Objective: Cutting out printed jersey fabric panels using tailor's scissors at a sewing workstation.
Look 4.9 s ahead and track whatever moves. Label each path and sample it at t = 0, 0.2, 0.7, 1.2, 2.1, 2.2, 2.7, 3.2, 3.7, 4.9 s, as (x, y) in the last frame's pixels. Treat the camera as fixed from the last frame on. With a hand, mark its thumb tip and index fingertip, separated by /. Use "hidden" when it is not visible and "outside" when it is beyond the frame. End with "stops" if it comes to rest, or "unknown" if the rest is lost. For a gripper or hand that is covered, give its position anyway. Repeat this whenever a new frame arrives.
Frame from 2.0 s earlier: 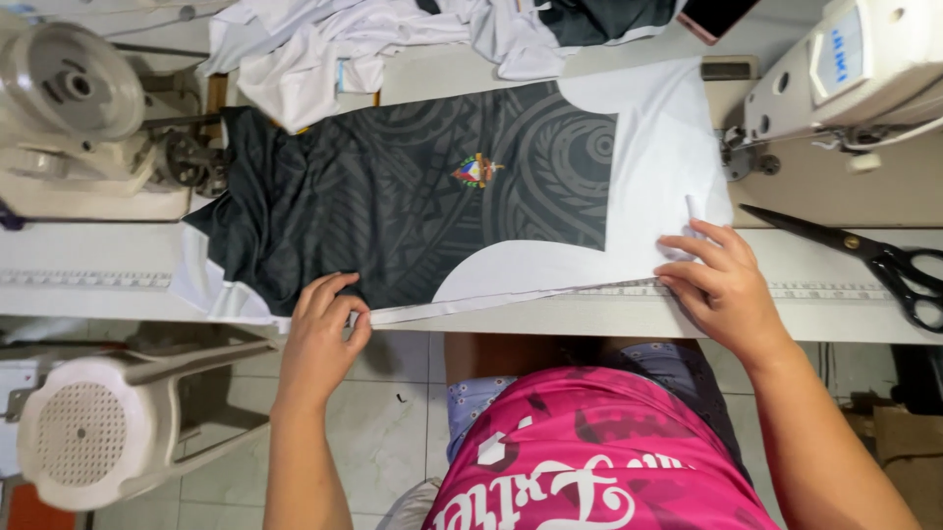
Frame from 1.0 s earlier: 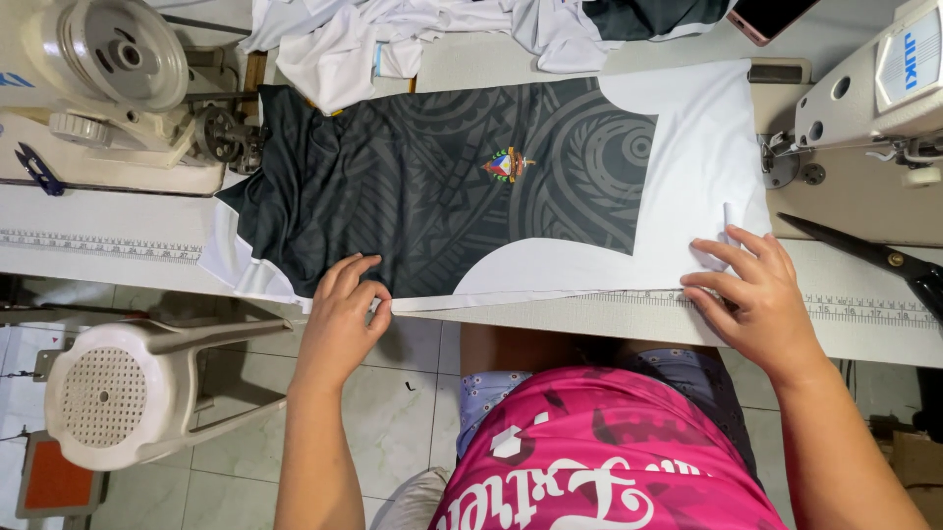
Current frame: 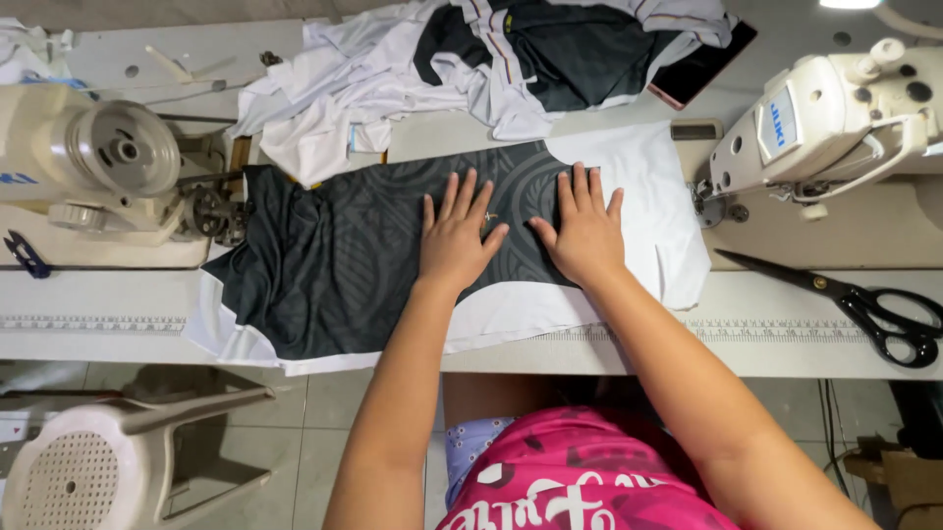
black and white printed jersey panel: (442, 247) (447, 243) (445, 228) (434, 234) (437, 234) (437, 236) (431, 240) (412, 253) stops
black tailor's scissors: (832, 289) (832, 289) (832, 289) (835, 285) (702, 412) (655, 424) (535, 419) (471, 409) (463, 404) (454, 410)
left hand: (506, 226)/(489, 184) (442, 215)/(415, 177) (369, 248)/(336, 223) (457, 266)/(434, 220) (451, 264)/(428, 219) (444, 278)/(435, 248) (437, 333)/(440, 326) (429, 328)/(430, 331) (433, 326)/(439, 324) (429, 330)/(440, 332)
right hand: (531, 219)/(562, 177) (533, 205)/(562, 163) (561, 149)/(578, 115) (887, 343)/(880, 284) (736, 494)/(714, 463) (718, 489)/(668, 468) (568, 445)/(568, 481) (473, 446)/(480, 464) (465, 437)/(469, 451) (445, 438)/(456, 467)

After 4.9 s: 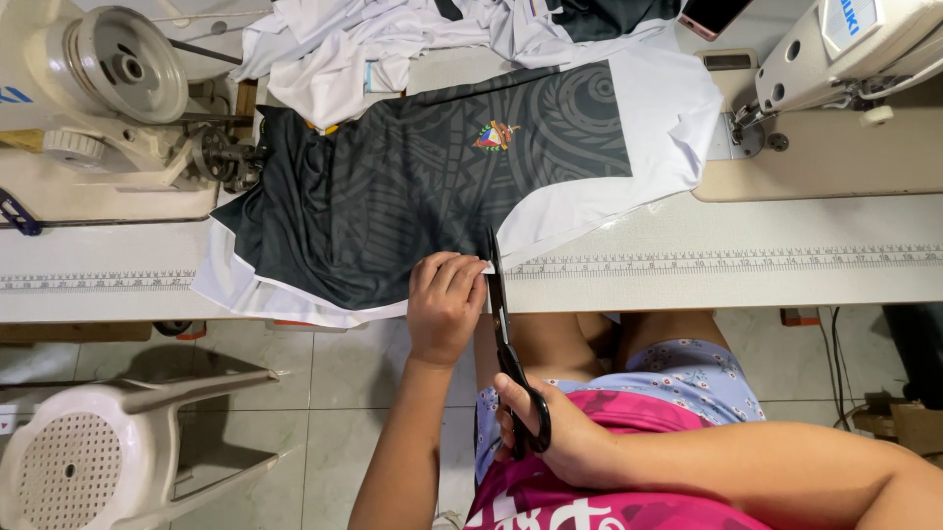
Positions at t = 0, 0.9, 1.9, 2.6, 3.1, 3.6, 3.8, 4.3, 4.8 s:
black and white printed jersey panel: (454, 184) (454, 183) (452, 183) (459, 181) (450, 187) (452, 189) (462, 186) (476, 188) (480, 186)
black tailor's scissors: (505, 346) (495, 334) (492, 331) (754, 308) (858, 229) (860, 215) stops
left hand: (472, 265)/(484, 266) (404, 254)/(390, 220) (403, 254)/(388, 219) (409, 256)/(394, 219) (385, 253)/(374, 217) (387, 257)/(377, 220) (385, 256)/(374, 220) (391, 264)/(379, 222) (482, 296)/(469, 285)
right hand: (497, 376)/(507, 408) (487, 359)/(484, 390) (489, 356)/(473, 392) (779, 380)/(787, 339) outside/(929, 224) (683, 208)/(660, 193) (683, 205)/(676, 200) (726, 229)/(709, 218) (670, 238)/(665, 229)

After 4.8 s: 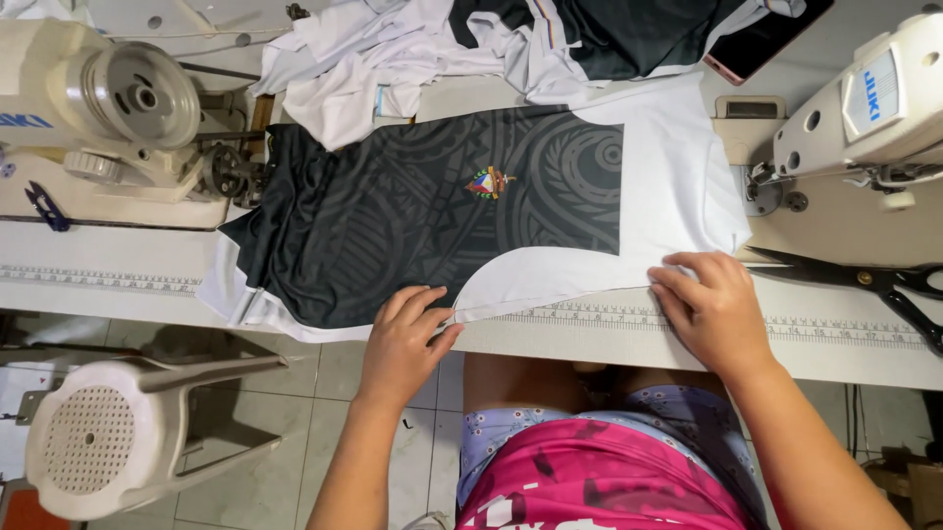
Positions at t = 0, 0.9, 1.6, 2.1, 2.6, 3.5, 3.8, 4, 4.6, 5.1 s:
black tailor's scissors: (869, 278) (869, 278) (869, 278) (869, 278) (869, 278) (887, 302) (806, 418) (721, 424) (648, 365) (632, 354)
left hand: (460, 326)/(450, 313) (598, 292)/(594, 282) (595, 267)/(597, 264) (598, 279)/(601, 273) (670, 301)/(672, 249) (718, 338)/(724, 278) (614, 292)/(618, 271) (614, 282)/(614, 278) (620, 282)/(617, 283) (622, 284)/(620, 283)
right hand: (659, 285)/(655, 275) (698, 284)/(696, 276) (709, 248)/(704, 246) (708, 274)/(707, 271) (708, 281)/(704, 275) (926, 383)/(941, 339) (824, 496)/(819, 456) (798, 516)/(766, 459) (670, 419)/(651, 421) (649, 393)/(610, 399)

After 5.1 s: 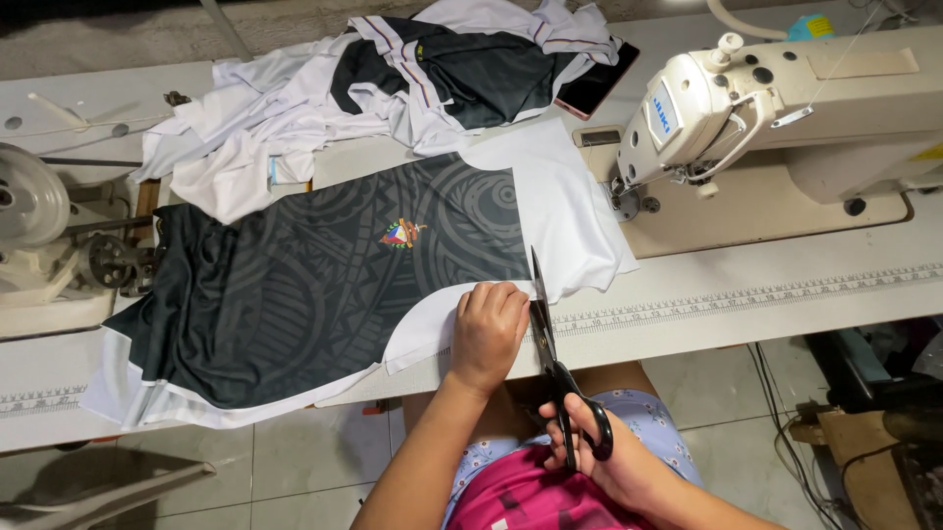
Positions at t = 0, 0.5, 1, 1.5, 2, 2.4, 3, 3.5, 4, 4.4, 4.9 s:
black tailor's scissors: (554, 365) (557, 369) (561, 366) (553, 339) (552, 340) (552, 312) (545, 318) (547, 282) (549, 288) (546, 264) (544, 262)
right hand: (572, 397)/(542, 412) (564, 402)/(553, 427) (570, 396)/(556, 422) (557, 370)/(550, 398) (551, 377)/(553, 403) (559, 337)/(547, 367) (545, 349)/(544, 375) (551, 306)/(537, 338) (545, 321)/(546, 349) (548, 291)/(544, 336) (538, 293)/(542, 328)

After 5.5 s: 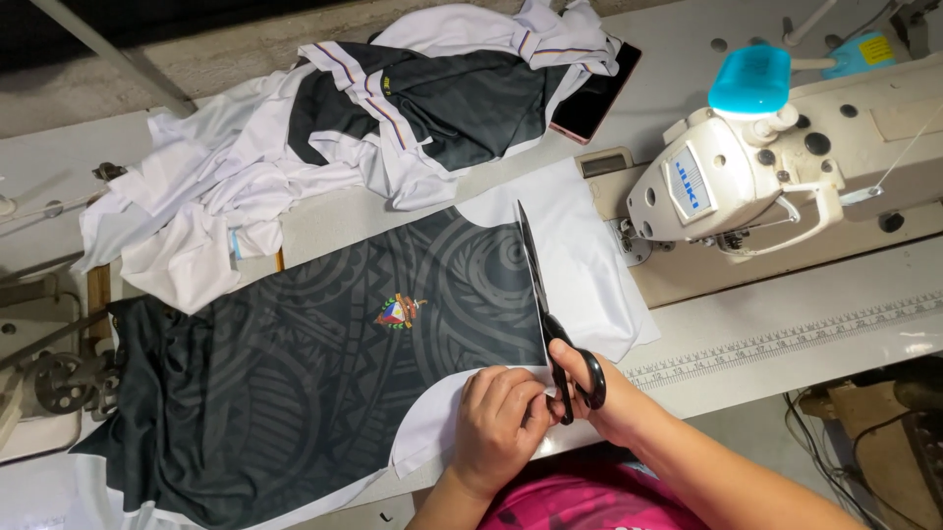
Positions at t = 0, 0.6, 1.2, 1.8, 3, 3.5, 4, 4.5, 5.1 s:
black and white printed jersey panel: (351, 356) (351, 361) (337, 366) (329, 371) (320, 371) (320, 371) (329, 371) (346, 350) (365, 278)
black tailor's scissors: (547, 317) (545, 322) (539, 288) (536, 268) (665, 377) (680, 367) (609, 337) (638, 335) (626, 376)
white fabric offcut: hidden hidden (582, 247) (582, 247) (598, 252) (478, 141) hidden hidden hidden
left hand: (535, 389)/(537, 391) (531, 389)/(533, 391) (532, 393)/(534, 395) (543, 405)/(542, 405) (610, 325)/(593, 270) (427, 122)/(428, 101) (365, 308)/(337, 280) (347, 340)/(290, 319) (342, 238)/(322, 195)
right hand: (552, 342)/(552, 388) (546, 350)/(554, 382) (547, 305)/(546, 344) (544, 284)/(543, 325) (666, 449)/(689, 440) (683, 450)/(694, 436) (630, 413)/(670, 390) (662, 404)/(692, 382) (650, 451)/(682, 429)

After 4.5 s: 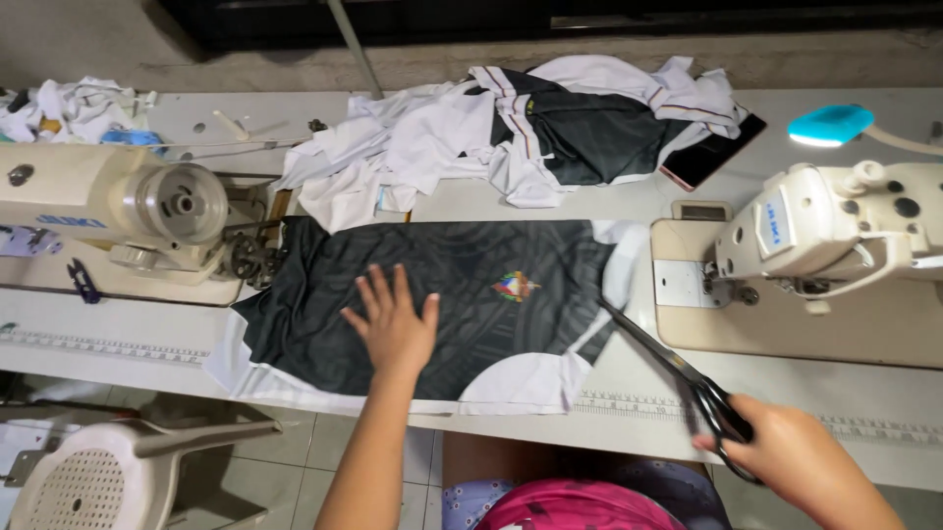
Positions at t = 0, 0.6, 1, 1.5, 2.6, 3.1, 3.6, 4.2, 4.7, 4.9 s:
black and white printed jersey panel: (427, 309) (460, 258) (447, 257) (457, 262) (449, 263) (448, 263) (457, 268) (460, 270) stops
black tailor's scissors: (690, 375) (667, 412) (727, 420) (702, 398) (820, 380) stops
left hand: (434, 297)/(396, 268) (454, 218)/(449, 183) (554, 314)/(548, 293) (597, 398)/(602, 385) (517, 354)/(515, 329) (523, 365)/(517, 339) (518, 386)/(517, 384) (507, 391)/(517, 366) (515, 403)/(522, 392) (508, 407)/(514, 380)
right hand: (697, 444)/(733, 437) (672, 486)/(712, 481) (735, 501)/(764, 489) (710, 476)/(749, 477) (905, 439)/(878, 393) (610, 313)/(622, 299) (670, 312)/(659, 305) (664, 319)/(648, 313) (673, 325)/(658, 318) (674, 325)/(660, 322)

